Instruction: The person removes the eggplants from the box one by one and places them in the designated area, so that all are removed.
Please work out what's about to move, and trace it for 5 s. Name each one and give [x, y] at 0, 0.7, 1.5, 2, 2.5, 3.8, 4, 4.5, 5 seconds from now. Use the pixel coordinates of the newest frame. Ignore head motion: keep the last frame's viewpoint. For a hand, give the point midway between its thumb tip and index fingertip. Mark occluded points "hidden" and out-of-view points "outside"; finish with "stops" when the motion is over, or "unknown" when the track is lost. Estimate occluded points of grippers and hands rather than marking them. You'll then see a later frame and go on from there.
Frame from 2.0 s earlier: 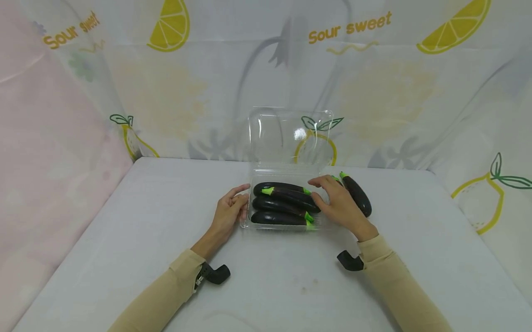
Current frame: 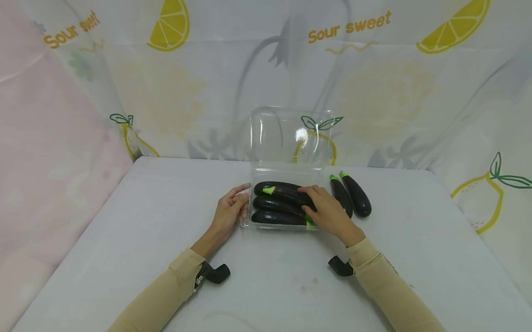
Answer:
dark eggplant with green stem: [294, 196] [295, 193] [294, 191] [295, 190] [299, 183] [329, 166] [333, 165] [346, 166] [358, 169]
right hand: [296, 200] [296, 197] [297, 195] [298, 194] [301, 189] [332, 171] [337, 170] [347, 170] [361, 170]

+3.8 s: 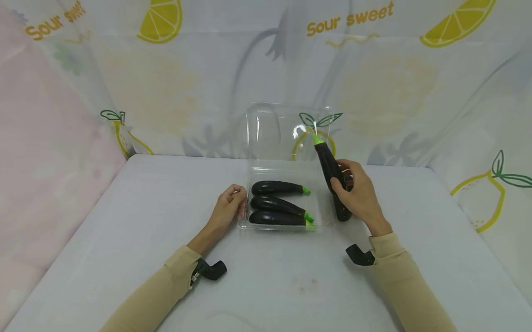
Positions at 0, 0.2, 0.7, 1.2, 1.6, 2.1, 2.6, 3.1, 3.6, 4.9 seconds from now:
dark eggplant with green stem: [328, 164] [332, 164] [345, 165] [357, 168] [364, 171] [369, 176] [371, 181] [371, 187] [371, 189] [367, 190]
right hand: [331, 170] [336, 169] [347, 169] [361, 169] [368, 170] [373, 173] [374, 178] [374, 183] stops

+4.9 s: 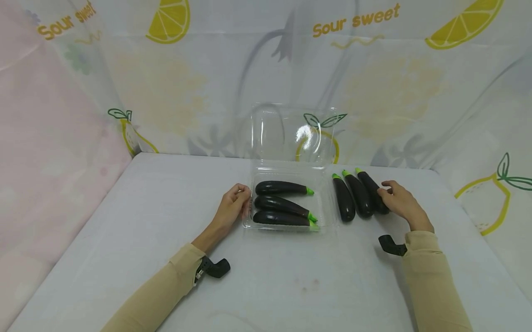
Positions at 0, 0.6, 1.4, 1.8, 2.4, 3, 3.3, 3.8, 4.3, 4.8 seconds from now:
right hand: [378, 185] [380, 182] [360, 176] [343, 179] [322, 187] [293, 199] [289, 201] [286, 201] stops

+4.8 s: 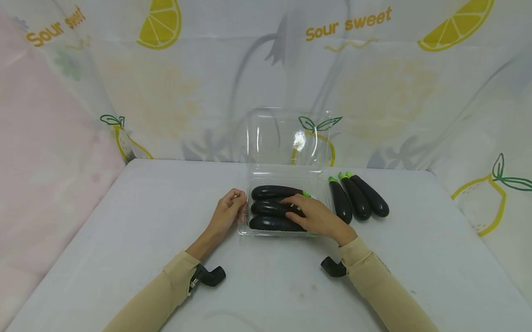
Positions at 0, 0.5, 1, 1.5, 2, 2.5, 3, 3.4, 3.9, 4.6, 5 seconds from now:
dark eggplant with green stem: [280, 208] [283, 204] [290, 193] [311, 178] [320, 175] [327, 171] [341, 168] [348, 167] [366, 168] [380, 173] [381, 178]
right hand: [280, 210] [282, 204] [292, 194] [314, 182] [324, 178] [331, 175] [344, 171] [353, 169] [372, 168] [384, 171] [386, 175]

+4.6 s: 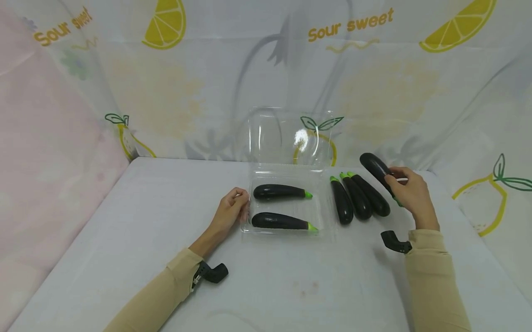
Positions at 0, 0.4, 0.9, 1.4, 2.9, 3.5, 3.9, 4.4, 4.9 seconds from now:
dark eggplant with green stem: [381, 172] [380, 178] [382, 183] [378, 187] stops
right hand: [385, 171] [387, 175] [387, 180] [384, 184] [382, 189] [385, 184] [375, 176] [346, 183] [324, 190]

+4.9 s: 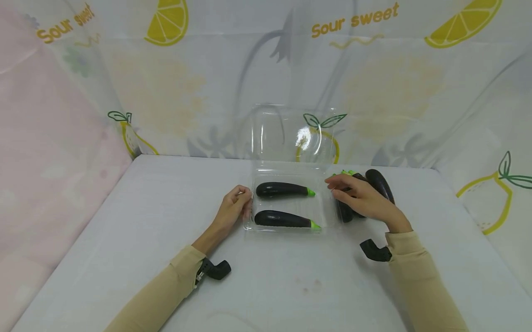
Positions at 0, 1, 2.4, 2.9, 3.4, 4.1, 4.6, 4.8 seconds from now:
dark eggplant with green stem: [283, 219] [281, 219] [292, 207] [314, 184] [330, 174] [343, 168] [352, 166] [357, 165]
right hand: [327, 188] [284, 215] [290, 209] [313, 185] [330, 176] [346, 167] [357, 163] [362, 162]

